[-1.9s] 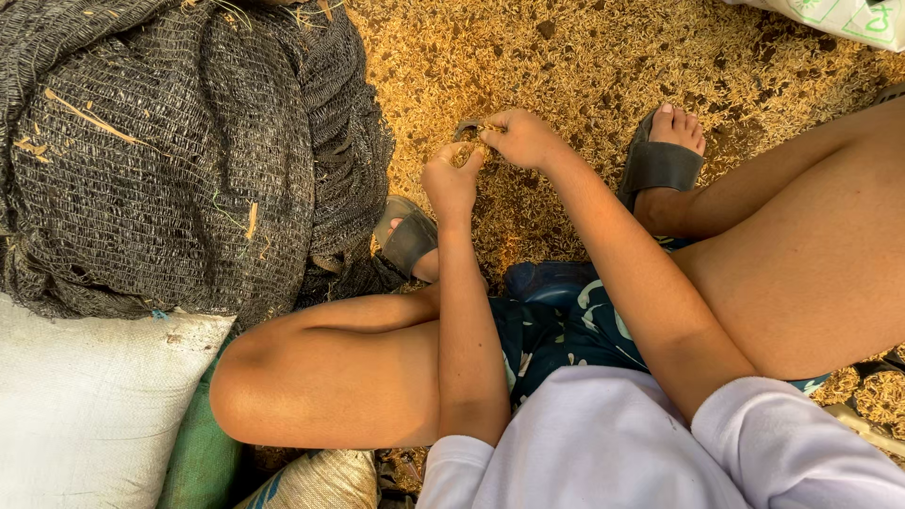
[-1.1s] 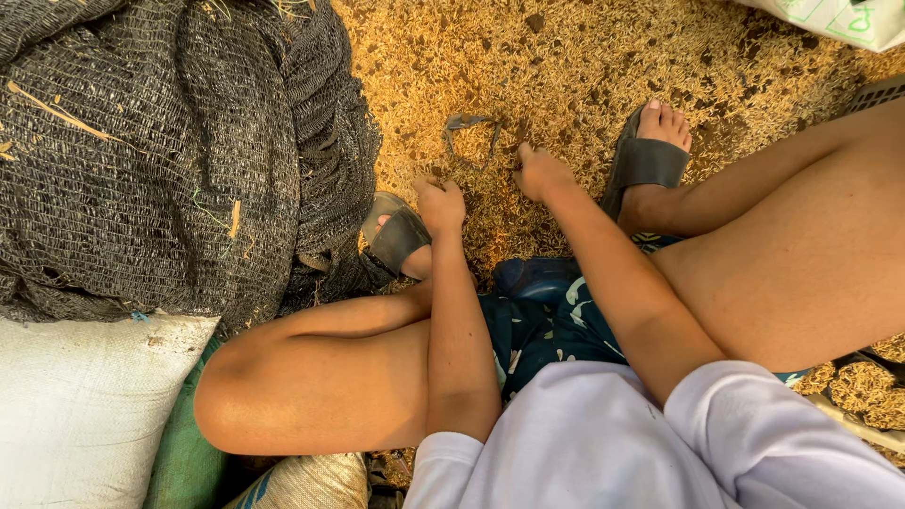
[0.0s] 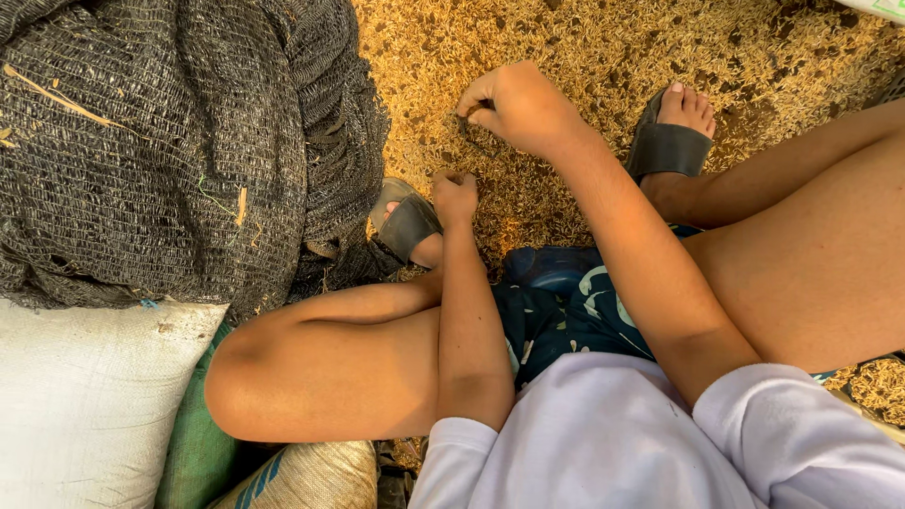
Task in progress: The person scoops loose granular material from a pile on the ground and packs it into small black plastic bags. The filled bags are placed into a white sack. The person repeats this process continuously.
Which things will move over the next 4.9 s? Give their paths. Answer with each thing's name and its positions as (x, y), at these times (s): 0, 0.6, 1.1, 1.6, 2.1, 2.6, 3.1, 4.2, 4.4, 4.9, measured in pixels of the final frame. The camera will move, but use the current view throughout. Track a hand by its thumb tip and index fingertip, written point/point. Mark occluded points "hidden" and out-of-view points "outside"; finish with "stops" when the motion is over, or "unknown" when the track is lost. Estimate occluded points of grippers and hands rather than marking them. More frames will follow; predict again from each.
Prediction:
small black plastic bag: (468, 123) (473, 112) (471, 119) (484, 116) (476, 118) (480, 109) (495, 124) (468, 125) stops
left hand: (468, 177)/(450, 174) (451, 163)/(443, 155) (471, 144)/(461, 139) (463, 135)/(454, 124) (479, 125)/(479, 120) (480, 128)/(480, 108) (461, 118)/(475, 100) (463, 130)/(460, 121) (466, 130)/(464, 121) (442, 132)/(427, 107)
right hand: (468, 122)/(459, 109) (491, 115)/(489, 108) (484, 112)/(468, 82) (498, 80)/(482, 69) (494, 111)/(484, 101) (498, 90)/(487, 83) (472, 95)/(465, 88) (478, 113)/(460, 103) (478, 119)/(459, 111) (544, 129)/(561, 121)

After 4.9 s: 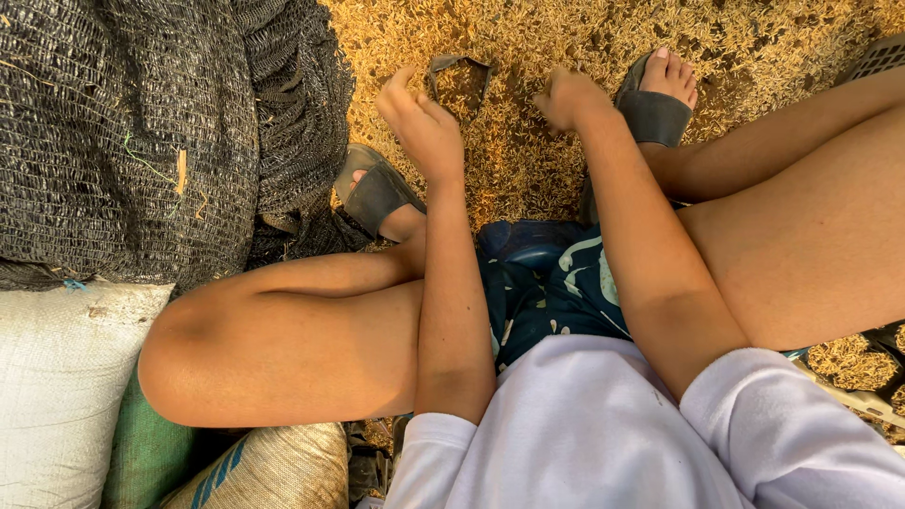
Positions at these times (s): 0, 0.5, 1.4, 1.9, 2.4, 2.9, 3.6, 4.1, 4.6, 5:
small black plastic bag: (458, 85) (458, 85) (458, 85) (458, 85) (466, 81) (476, 70) (461, 88) (460, 88) (454, 101) (460, 99)
left hand: (427, 93)/(412, 63) (500, 184)/(489, 168) (482, 208)/(440, 174) (505, 184)/(483, 163) (465, 115)/(453, 90) (445, 102)/(411, 57) (447, 70)/(442, 51) (451, 96)/(437, 83) (439, 111)/(433, 134) (451, 129)/(449, 144)
right hand: (534, 96)/(551, 89) (490, 165)/(501, 161) (521, 180)/(549, 167) (482, 163)/(502, 157) (489, 87)/(491, 91) (503, 39)/(490, 10) (459, 154)/(459, 82) (459, 159)/(455, 89) (491, 160)/(462, 115) (491, 136)/(450, 110)

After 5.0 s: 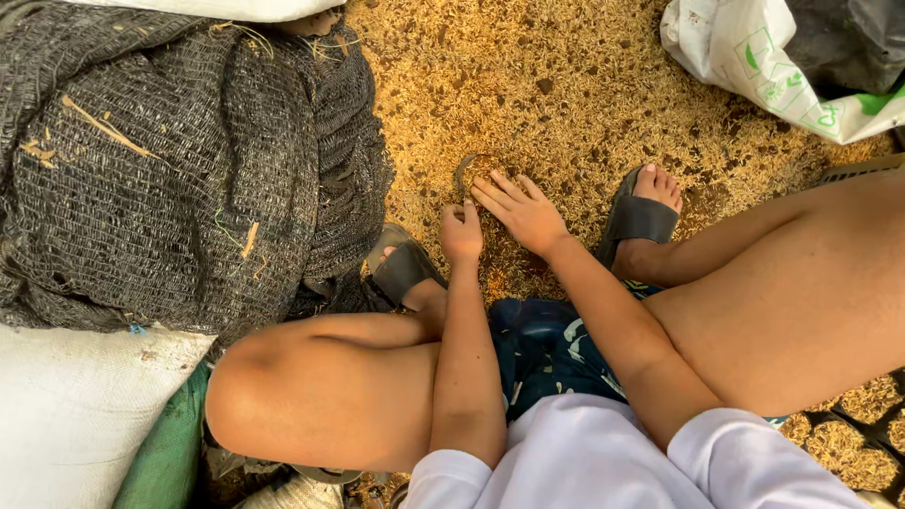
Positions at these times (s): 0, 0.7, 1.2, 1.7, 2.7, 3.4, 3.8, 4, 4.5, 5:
small black plastic bag: (478, 178) (484, 178) (499, 174) (499, 177) (461, 187) (487, 194) (489, 191) (491, 198) (494, 201) (484, 197)
left hand: (467, 202)/(464, 215) (467, 175)/(472, 184) (491, 158)/(484, 149) (486, 156)/(492, 148) (437, 205)/(441, 195) (479, 193)/(476, 177) (476, 196)/(468, 183) (476, 191)/(465, 181) (469, 186)/(466, 178) (462, 187)/(461, 181)
right hand: (504, 210)/(470, 187) (493, 234)/(485, 182) (497, 232)/(488, 173) (499, 236)/(490, 178) (498, 251)/(482, 238) (495, 207)/(497, 183) (500, 204)/(508, 178) (501, 203)/(513, 191) (508, 195)/(504, 185) (500, 200)/(503, 195)

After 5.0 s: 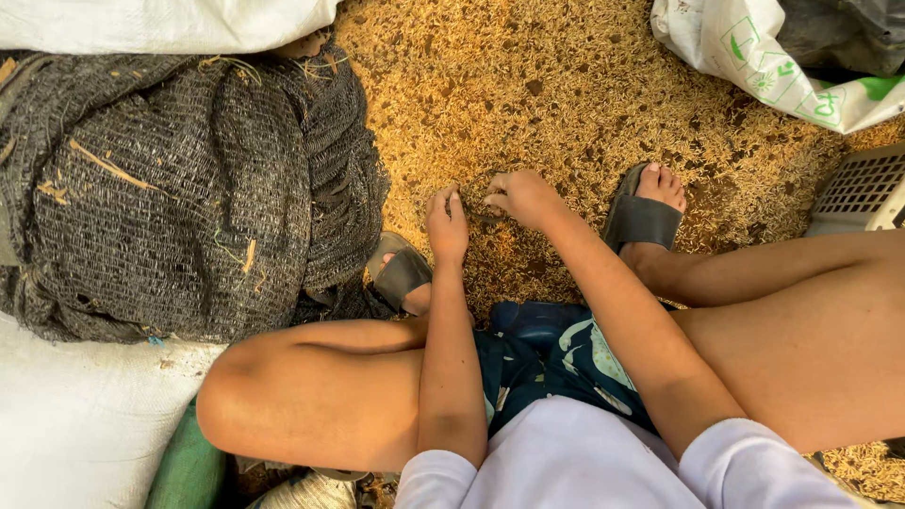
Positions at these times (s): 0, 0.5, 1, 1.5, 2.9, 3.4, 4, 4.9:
small black plastic bag: (478, 202) (482, 202) (493, 194) (499, 194) (520, 173) (500, 201) (502, 195) (522, 192)
left hand: (454, 194)/(455, 187) (457, 221)/(437, 231) (470, 219)/(436, 194) (474, 226)/(453, 214) (487, 173)/(494, 164) (471, 191)/(476, 208) (489, 199)/(490, 207) (510, 180)/(514, 169)
right hand: (490, 205)/(494, 200) (484, 185)/(481, 175) (511, 179)/(492, 157) (518, 262)/(512, 250) (529, 236)/(498, 187) (531, 234)/(495, 194) (509, 235)/(491, 197) (506, 236)/(498, 200)

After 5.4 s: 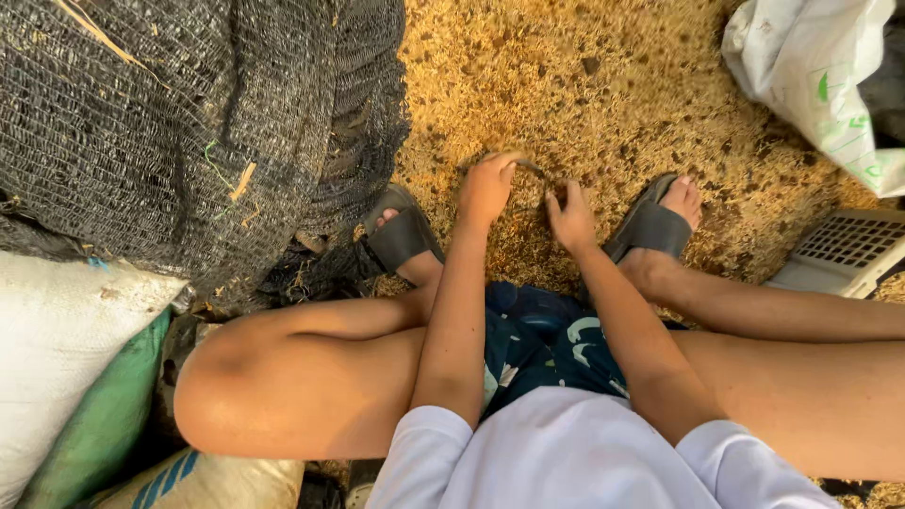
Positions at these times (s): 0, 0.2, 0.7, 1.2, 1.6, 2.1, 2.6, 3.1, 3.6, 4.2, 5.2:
small black plastic bag: (523, 185) (500, 178) (502, 195) (517, 189) (517, 189) (517, 189) (518, 198) (503, 195) (512, 186) (510, 185) (499, 188)
left hand: (513, 166)/(521, 155) (486, 158)/(488, 142) (493, 192)/(486, 183) (486, 174)/(472, 157) (500, 271)/(483, 244) (513, 228)/(509, 223) (520, 175)/(515, 153) (502, 189)/(489, 166) (485, 161)/(482, 147) (478, 230)/(474, 194) (494, 204)/(488, 194)
right hand: (548, 192)/(564, 180) (492, 248)/(506, 226) (514, 227)/(520, 231) (567, 183)/(579, 173) (512, 276)/(519, 257) (523, 224)/(522, 213) (544, 215)/(556, 192) (505, 231)/(521, 175) (560, 180)/(578, 148) (500, 241)/(517, 225) (528, 195)/(520, 178)

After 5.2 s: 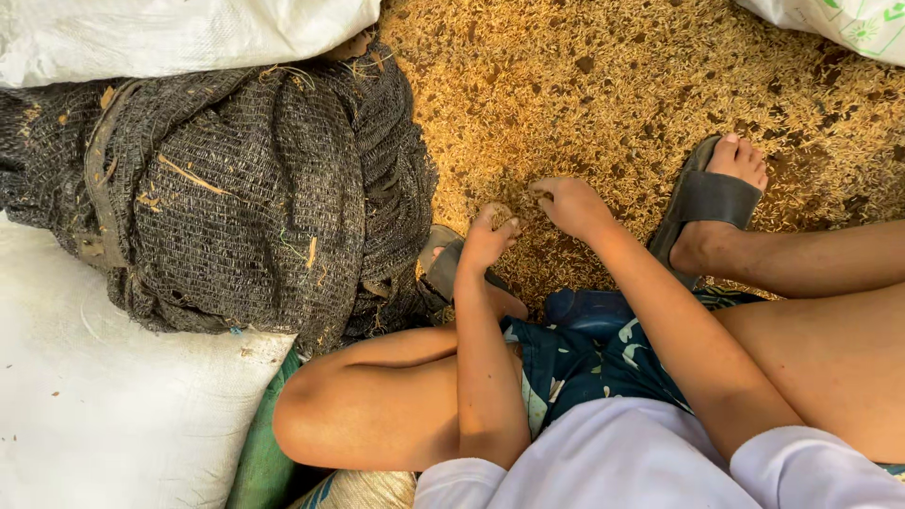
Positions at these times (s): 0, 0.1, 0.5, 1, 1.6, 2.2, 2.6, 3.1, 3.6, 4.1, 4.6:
small black plastic bag: (518, 202) (516, 203) (522, 198) (529, 201) (539, 196) (523, 195) stops
left hand: (516, 218)/(511, 209) (511, 213)/(505, 205) (526, 210)/(514, 204) (532, 202)/(522, 195) (523, 197)/(527, 188) (491, 191)/(492, 184) (504, 233)/(490, 222) (516, 230)/(508, 220) (505, 229)/(502, 218) (520, 237)/(517, 225) (522, 264)/(507, 252)
right hand: (539, 202)/(529, 189) (540, 198)/(534, 182) (531, 185)/(533, 177) (542, 183)/(542, 175) (538, 177)/(550, 183) (554, 136)/(546, 139) (542, 189)/(552, 182) (707, 84)/(686, 44) (595, 157)/(587, 157) (541, 248)/(543, 235) (524, 242)/(552, 223)

